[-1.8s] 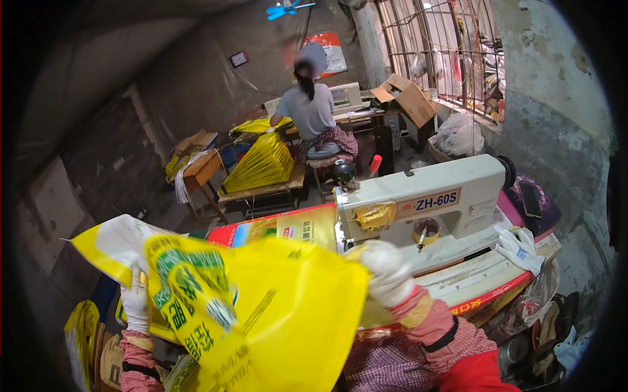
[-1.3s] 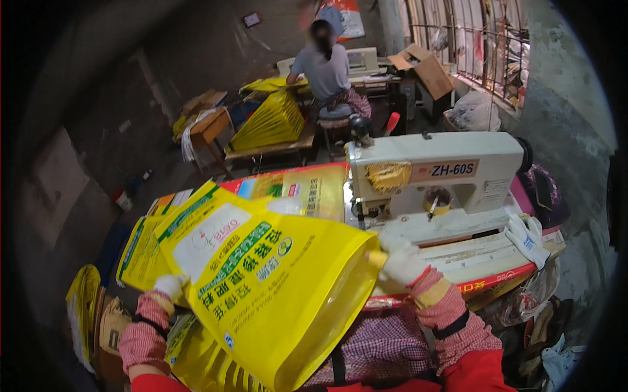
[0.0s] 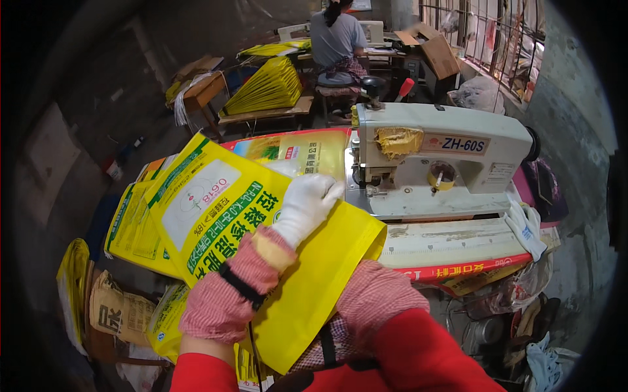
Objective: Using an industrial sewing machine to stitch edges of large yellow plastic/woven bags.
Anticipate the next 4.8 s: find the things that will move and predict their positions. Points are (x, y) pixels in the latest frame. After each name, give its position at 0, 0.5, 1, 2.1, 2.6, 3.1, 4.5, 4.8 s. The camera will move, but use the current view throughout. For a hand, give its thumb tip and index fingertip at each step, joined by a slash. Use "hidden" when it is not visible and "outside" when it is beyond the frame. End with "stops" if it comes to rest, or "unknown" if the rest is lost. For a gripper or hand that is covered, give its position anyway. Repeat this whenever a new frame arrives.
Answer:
yellow printed woven bag: (250, 230) (253, 246) (222, 263) (228, 260) (150, 258) (140, 319) (173, 312) (173, 312)
yellow printed woven bag: (140, 232) (140, 232) (140, 232) (140, 232) (140, 232) (140, 232) (140, 232) (191, 221)
left hand: (339, 190)/(329, 192) (251, 346)/(252, 337) (260, 346)/(265, 332) (236, 344)/(244, 333) (132, 289)/(138, 279) (199, 374)/(201, 367) (217, 335)/(216, 327) (257, 259)/(256, 252)
right hand: (307, 276)/(298, 265) (298, 316)/(286, 310) (238, 297)/(227, 291) (350, 256)/(344, 233) (273, 238)/(274, 238) (202, 292)/(213, 286) (267, 323)/(264, 320) (282, 332)/(276, 326)

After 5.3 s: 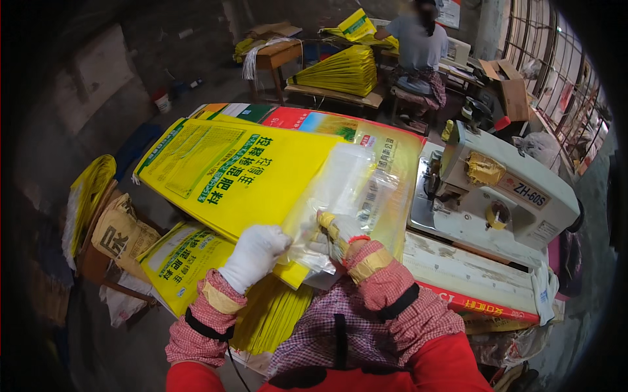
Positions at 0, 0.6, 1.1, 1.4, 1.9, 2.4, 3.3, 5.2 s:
yellow printed woven bag: (238, 171) (240, 177) (236, 184) (230, 186) (242, 211) (239, 192) (289, 209) (268, 199)
left hand: (280, 250)/(281, 246) (243, 161)/(239, 164) (203, 183)/(196, 187) (210, 255)/(206, 252) (314, 173)/(322, 154) (306, 153)/(318, 150) (401, 112)/(397, 111) (408, 114)/(404, 115)
right hand: (317, 210)/(309, 218) (320, 206)/(327, 201) (298, 187)/(295, 189) (315, 156)/(309, 155) (294, 166)/(285, 164) (257, 211)/(260, 201) (388, 246)/(399, 232) (373, 241)/(371, 231)

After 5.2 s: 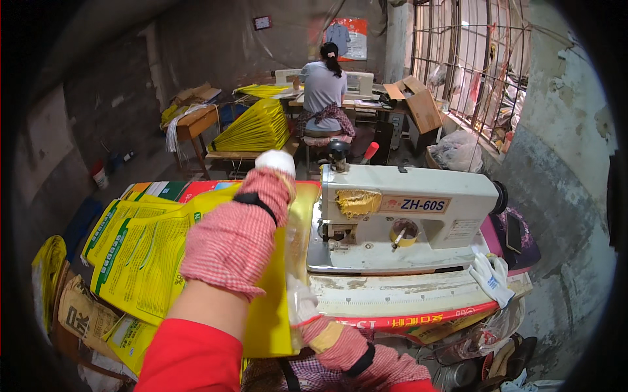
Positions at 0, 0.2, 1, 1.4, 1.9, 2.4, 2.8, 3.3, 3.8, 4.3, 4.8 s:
yellow printed woven bag: (196, 269) (207, 266) (215, 276) (227, 293) (238, 297) (238, 293) (233, 293) (241, 287) (258, 247) (280, 225) (274, 234)
left hand: (289, 169)/(287, 171) (306, 202)/(305, 202) (310, 221)/(315, 218) (308, 217)/(311, 215) (314, 221)/(315, 219) (304, 221)/(307, 219) (308, 227)/(312, 226) (305, 225)/(306, 223) (296, 203)/(300, 201) (294, 309)/(313, 292) (321, 282)/(310, 280)
right hand: (281, 291)/(280, 282) (295, 283)/(285, 278) (331, 325)/(324, 316) (336, 316)/(331, 308) (336, 317)/(337, 307) (336, 312)/(331, 303) (339, 336)/(337, 325) (335, 338)/(335, 319) (311, 257)/(310, 257) stops

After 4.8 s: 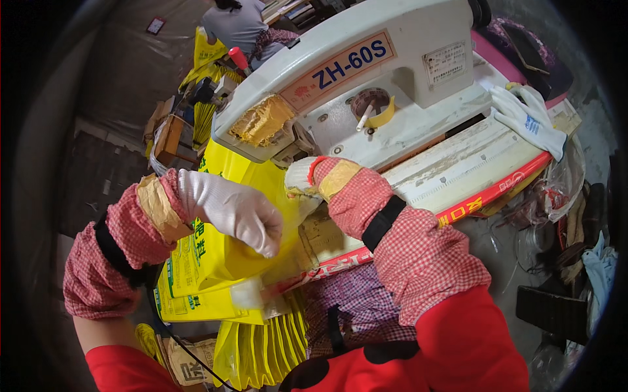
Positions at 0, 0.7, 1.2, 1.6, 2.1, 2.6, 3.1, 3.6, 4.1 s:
yellow printed woven bag: (226, 211) (234, 197) (236, 199) (225, 214) (225, 229) (214, 237) (221, 233) (223, 202) (209, 209)
left hand: (273, 246)/(275, 242) (257, 266)/(255, 261) (262, 244)/(261, 240) (223, 305)/(220, 295) (294, 328)/(289, 324) (291, 324)/(288, 314) (297, 334)/(298, 330) (264, 287)/(256, 281) (271, 282)/(260, 278)
right hand: (296, 196)/(296, 191) (298, 205)/(294, 201) (292, 208)/(297, 210) (303, 217)/(302, 211) (291, 250)/(295, 242) (289, 200)/(303, 176) (300, 212)/(312, 203) (313, 249)/(312, 242) (295, 232)/(296, 221)

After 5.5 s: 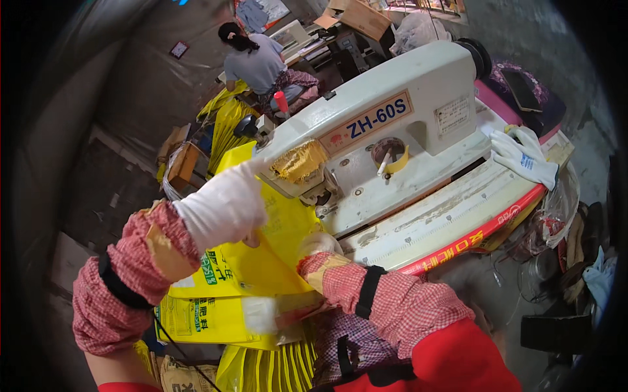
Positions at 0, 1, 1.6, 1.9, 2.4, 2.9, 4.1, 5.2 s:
yellow printed woven bag: (250, 240) (247, 253) (242, 251) (244, 250) (244, 250) (239, 227) (208, 225) (245, 282)
left hand: (260, 256)/(257, 242) (324, 310)/(327, 306) (322, 272)/(315, 271) (311, 261)/(313, 251) (315, 277)/(326, 261) (331, 278)/(322, 264) (223, 272)/(198, 242) (192, 317)/(190, 317)
right hand: (329, 261)/(321, 266) (336, 259)/(339, 251) (333, 257)/(334, 241) (334, 273)/(343, 246) (331, 237)/(330, 244) (335, 248)/(339, 247) (300, 258)/(289, 251) (300, 355)/(295, 350)

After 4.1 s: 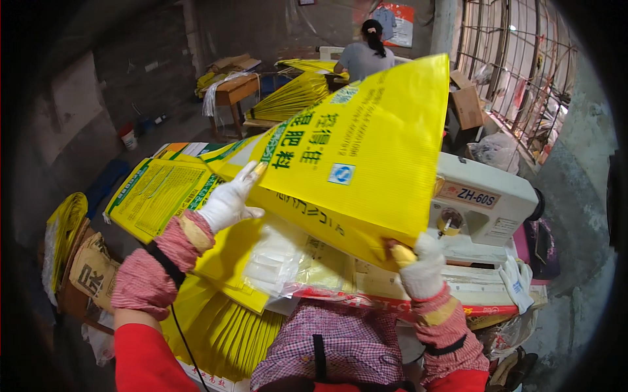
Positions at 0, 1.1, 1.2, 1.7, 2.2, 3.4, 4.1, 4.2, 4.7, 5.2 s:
yellow printed woven bag: (309, 162) (237, 228) (219, 238) (260, 255) (261, 241) (226, 242) (147, 295) (154, 306) (178, 308) (178, 303)
left hand: (261, 209)/(264, 164) (162, 224)/(159, 222) (147, 220)/(146, 216) (266, 211)/(256, 193) (398, 275)/(404, 247) (225, 314)/(233, 303) (173, 360)/(179, 354) (196, 370)/(201, 364) (205, 360)/(211, 366) (199, 356)/(190, 340)
right hand: (389, 246)/(385, 236) (303, 332)/(295, 324) (343, 269)/(345, 255) (380, 277)/(384, 272) (297, 271)/(297, 264) (337, 258)/(334, 236) (202, 273)/(202, 270) (210, 289)/(212, 286) (228, 294)/(227, 288) (265, 305)/(264, 296)

